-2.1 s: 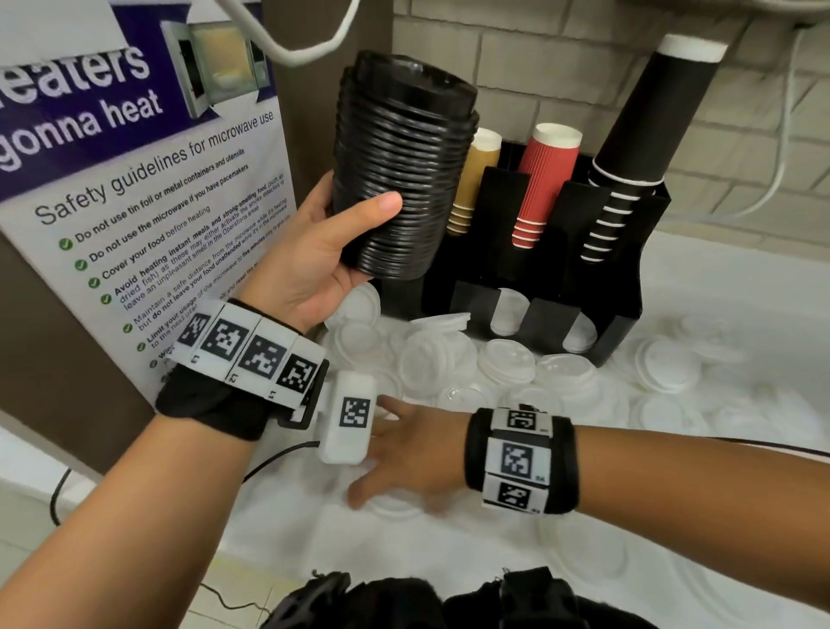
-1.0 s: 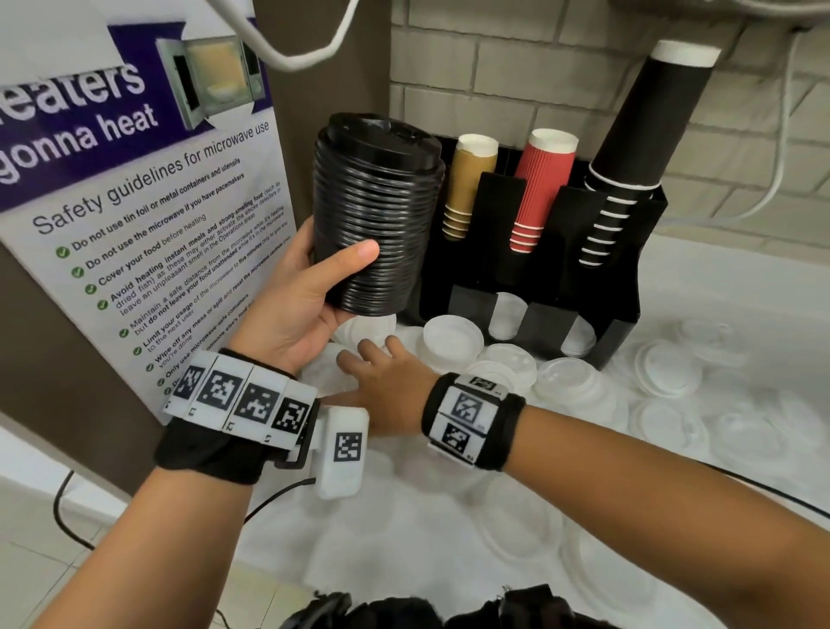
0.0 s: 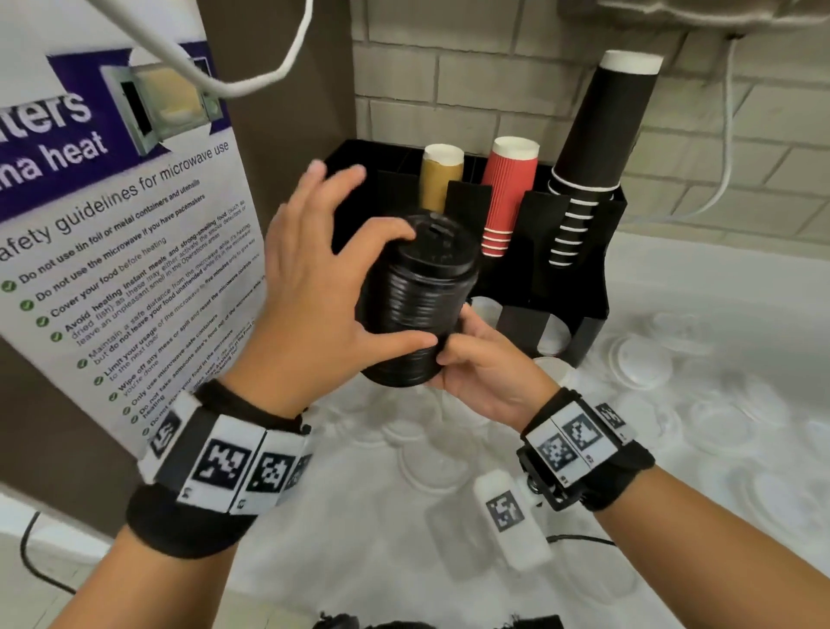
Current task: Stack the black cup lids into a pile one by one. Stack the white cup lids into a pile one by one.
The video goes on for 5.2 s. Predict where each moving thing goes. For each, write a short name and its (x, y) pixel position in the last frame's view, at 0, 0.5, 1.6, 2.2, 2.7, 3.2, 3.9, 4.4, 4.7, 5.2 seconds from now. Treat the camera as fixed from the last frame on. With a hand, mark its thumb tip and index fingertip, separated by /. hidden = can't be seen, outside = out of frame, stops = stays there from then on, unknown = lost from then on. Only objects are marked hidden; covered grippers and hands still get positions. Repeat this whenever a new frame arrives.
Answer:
stack of black cup lids: (418, 298) (309, 456) (279, 440) (264, 427) (248, 412) stops
stack of white cup lids: (485, 311) (485, 311) (485, 311) (485, 311) (483, 324) (482, 317) (461, 282) (403, 327) (384, 330) (335, 312)
left hand: (440, 332)/(407, 238) (346, 373)/(299, 357) (275, 415)/(298, 369) (430, 332)/(431, 309) (427, 318)/(432, 310) (430, 309)/(437, 301) (417, 283)/(428, 280) (391, 290)/(425, 270) (372, 290)/(395, 273) (323, 270)/(343, 258)
right hand: (433, 362)/(407, 296) (341, 466)/(318, 408) (315, 459)/(309, 431) (462, 260)/(455, 261) (467, 316)/(475, 299) (477, 305)/(485, 295) (476, 264)/(469, 253) (405, 342)/(390, 283) (399, 339)/(381, 279) (427, 482)/(461, 445)

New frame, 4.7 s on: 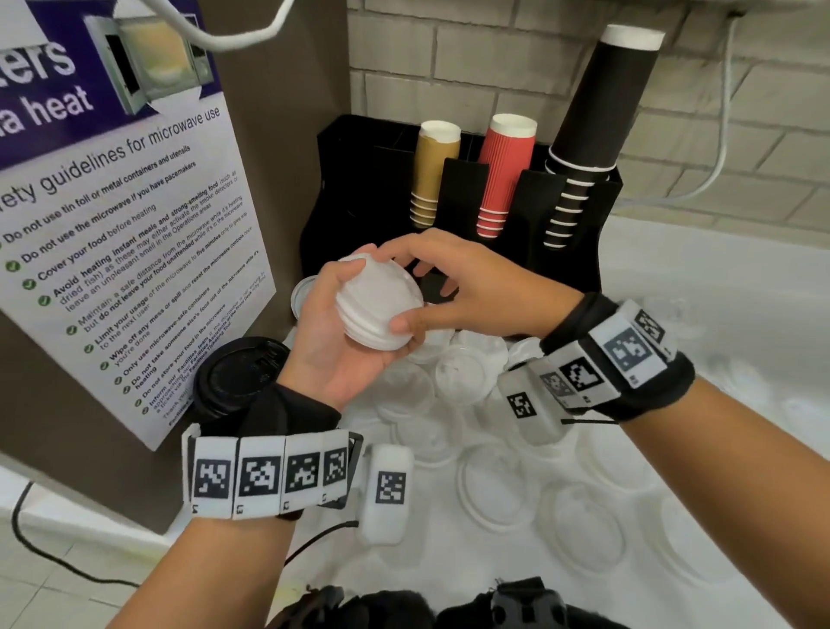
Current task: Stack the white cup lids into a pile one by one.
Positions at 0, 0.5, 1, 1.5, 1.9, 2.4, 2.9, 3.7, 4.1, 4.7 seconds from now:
stack of white cup lids: (379, 302) (329, 281) (343, 285) (381, 296) (391, 294) (382, 294) (383, 295) (409, 316) (427, 324) (386, 301)
white cup lid: (425, 437) (416, 437) (433, 411) (428, 280) (402, 293) (387, 292) (383, 287) hidden hidden hidden
white cup lid: (495, 486) (495, 486) (495, 486) (495, 486) (495, 486) (495, 486) (490, 496) (444, 314) (434, 318) (384, 289)
left hand: (367, 263)/(389, 248) (317, 241)/(336, 231) (336, 245)/(364, 244) (352, 235)/(415, 245) (347, 231)/(424, 240) (374, 257)/(408, 250) (366, 254)/(394, 260) (386, 265)/(450, 272) (384, 259)/(461, 272) (364, 259)/(403, 255)
right hand: (393, 314)/(375, 253) (420, 456)/(453, 422) (423, 432)/(413, 372) (424, 289)/(424, 231) (388, 304)/(382, 239) (389, 296)/(382, 240) (518, 540)/(440, 447) (425, 331)/(433, 266) (425, 331)/(425, 265) (419, 278)/(408, 240)

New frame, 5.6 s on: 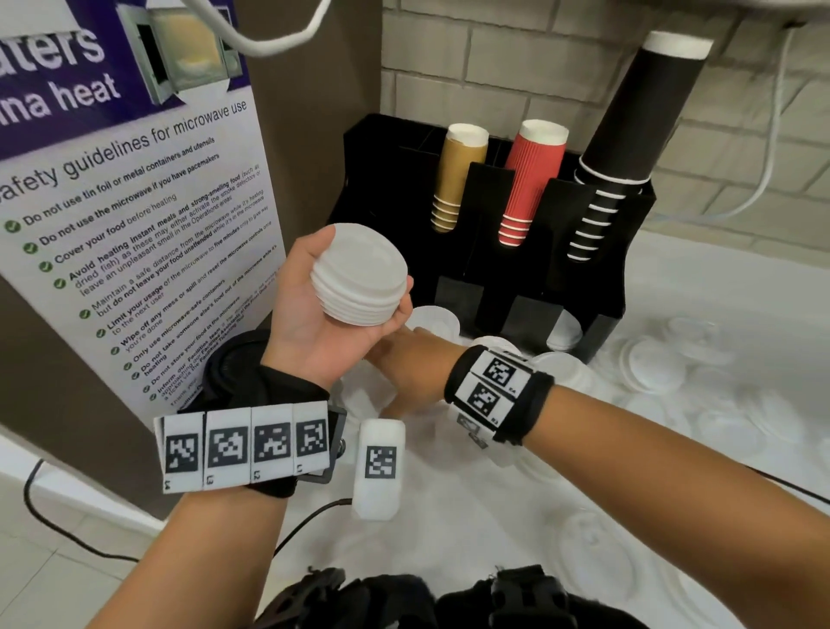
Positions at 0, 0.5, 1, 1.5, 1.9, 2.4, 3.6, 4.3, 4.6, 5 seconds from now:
stack of white cup lids: (359, 274) (356, 276) (410, 314) (444, 336) (446, 336) (370, 274) (347, 275) (373, 290) (406, 309) (427, 319)
white cup lid: (362, 263) (357, 266) (420, 307) hidden hidden hidden hidden hidden hidden hidden
white cup lid: (367, 386) (367, 390) (478, 324) (465, 336) (463, 335) (380, 264) (353, 263) (380, 279) (419, 301) hidden
white cup lid: (433, 323) (433, 323) (433, 323) (433, 323) (433, 323) (433, 323) (394, 343) (450, 298) (478, 306) (462, 311)
left hand: (351, 233)/(386, 238) (333, 235)/(376, 240) (413, 283)/(431, 279) (415, 281)/(463, 292) (421, 279)/(474, 294) (349, 230)/(387, 233) (325, 231)/(361, 239) (355, 250)/(388, 251) (403, 277)/(427, 269) (430, 275)/(444, 266)
right hand: (378, 420)/(356, 352) (370, 414)/(358, 354) (467, 325)/(475, 277) (438, 349)/(465, 292) (438, 350)/(454, 286) (508, 254)/(491, 242) (392, 379)/(391, 325) (446, 315)/(451, 261) (463, 332)/(475, 264) (443, 337)/(451, 266)

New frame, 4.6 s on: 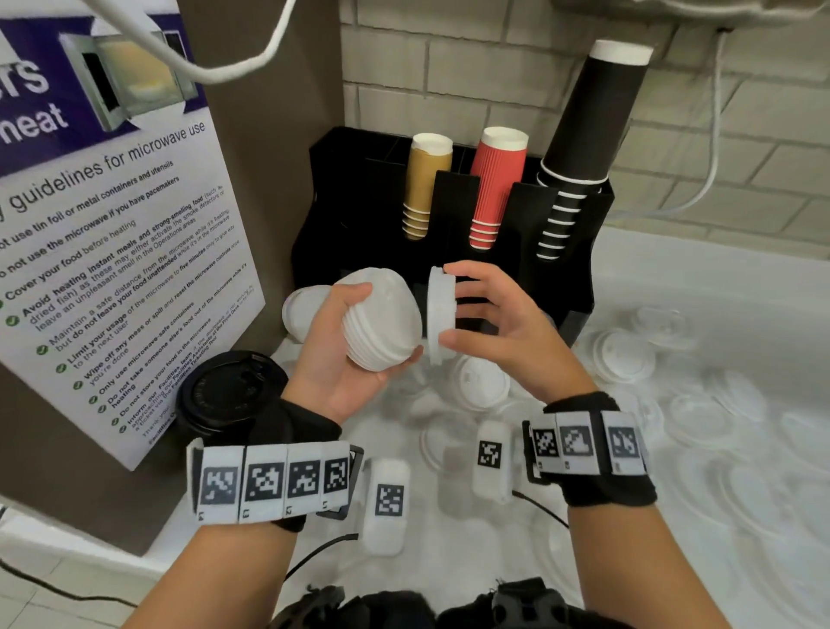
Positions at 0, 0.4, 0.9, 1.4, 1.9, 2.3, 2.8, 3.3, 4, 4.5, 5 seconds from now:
stack of white cup lids: (380, 319) (402, 328) (367, 309) (289, 275) (286, 258) (288, 266) (286, 259) (397, 335) (402, 343) (313, 284) (277, 267)
white cup lid: (441, 315) (425, 321) (375, 306) (296, 265) (292, 246) (291, 255) (291, 250) hidden hidden hidden hidden
white cup lid: hidden hidden hidden hidden hidden hidden (360, 311) (427, 332) (420, 338) (322, 272) (284, 255)
left hand: (374, 289)/(399, 278) (400, 285)/(415, 274) (361, 273)/(388, 270) (260, 233)/(300, 232) (261, 210)/(298, 215) (261, 223)/(297, 225) (262, 217)/(298, 219) (400, 299)/(418, 295) (401, 300)/(420, 287) (299, 251)/(321, 242) (260, 224)/(288, 221)
right hand: (437, 339)/(445, 271) (418, 345)/(421, 275) (405, 288)/(395, 248) (319, 373)/(313, 355) (318, 385)/(290, 355) (316, 410)/(324, 387) (356, 332)/(354, 272) (422, 347)/(429, 287) (418, 351)/(417, 288) (365, 279)/(361, 271) (336, 323)/(326, 309)

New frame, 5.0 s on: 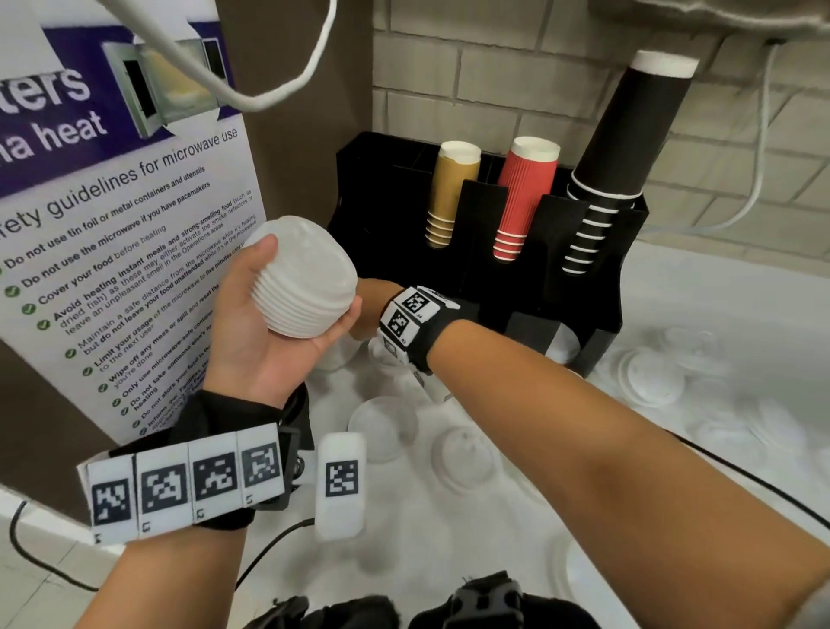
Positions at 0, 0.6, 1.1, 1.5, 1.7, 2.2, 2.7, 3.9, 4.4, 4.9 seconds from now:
stack of white cup lids: (302, 276) (296, 269) (305, 271) (309, 269) (313, 267) (312, 269) (309, 269) (395, 323) (429, 348) (436, 358)
white cup lid: (310, 265) (305, 257) (314, 259) (318, 258) (322, 255) (321, 258) (319, 257) (408, 316) hidden hidden
white cup lid: (335, 329) (335, 329) (344, 352) (365, 349) (365, 347) (373, 345) (363, 353) (477, 327) (469, 357) (466, 370)
left hand: (289, 235)/(315, 229) (269, 230)/(300, 227) (291, 239)/(316, 223) (299, 235)/(321, 220) (307, 228)/(324, 222) (304, 228)/(317, 224) (288, 234)/(315, 223) (399, 296)/(415, 286) (433, 317)/(440, 300) (443, 330)/(461, 317)
right hand: (355, 329)/(346, 315) (416, 344)/(406, 342) (345, 376)/(350, 322) (372, 370)/(349, 315) (347, 353)/(347, 301) (380, 374)/(369, 311) (392, 361)/(339, 315) (450, 353)/(470, 281) (451, 366)/(462, 298) (449, 374)/(453, 300)

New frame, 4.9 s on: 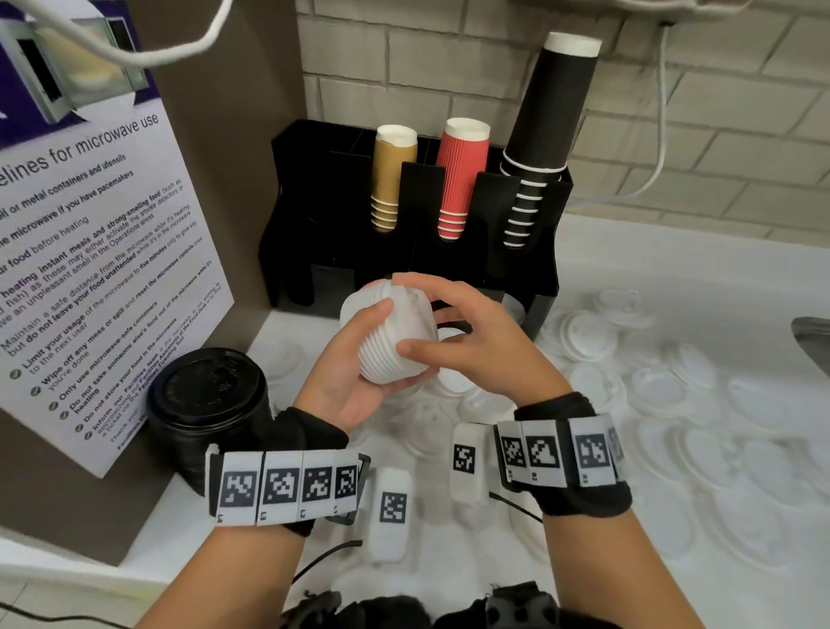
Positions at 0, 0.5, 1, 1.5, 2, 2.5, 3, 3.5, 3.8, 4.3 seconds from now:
stack of white cup lids: (388, 332) (356, 313) (353, 307) (357, 309) (356, 308) (345, 304) (344, 301) (374, 315) (401, 329) (403, 340)
white cup lid: (406, 326) (367, 302) (364, 296) (369, 299) (368, 298) (357, 293) (356, 290) (387, 307) hidden hidden
white cup lid: (454, 374) (454, 374) (454, 374) (454, 374) (447, 354) (440, 351) (435, 355) (438, 293) (430, 330) (415, 335)
left hand: (391, 303)/(409, 292) (345, 285)/(362, 276) (340, 278)/(357, 270) (344, 278)/(359, 271) (345, 279)/(360, 271) (334, 277)/(353, 267) (333, 276)/(352, 266) (377, 289)/(384, 284) (402, 301)/(410, 294) (416, 316)/(433, 300)
right hand: (400, 344)/(398, 274) (487, 351)/(472, 334) (477, 439)/(481, 385) (541, 400)/(513, 344) (436, 380)/(446, 331) (445, 378)/(415, 330) (444, 376)/(422, 326) (439, 313)/(436, 252) (425, 350)/(423, 284) (417, 350)/(405, 285)

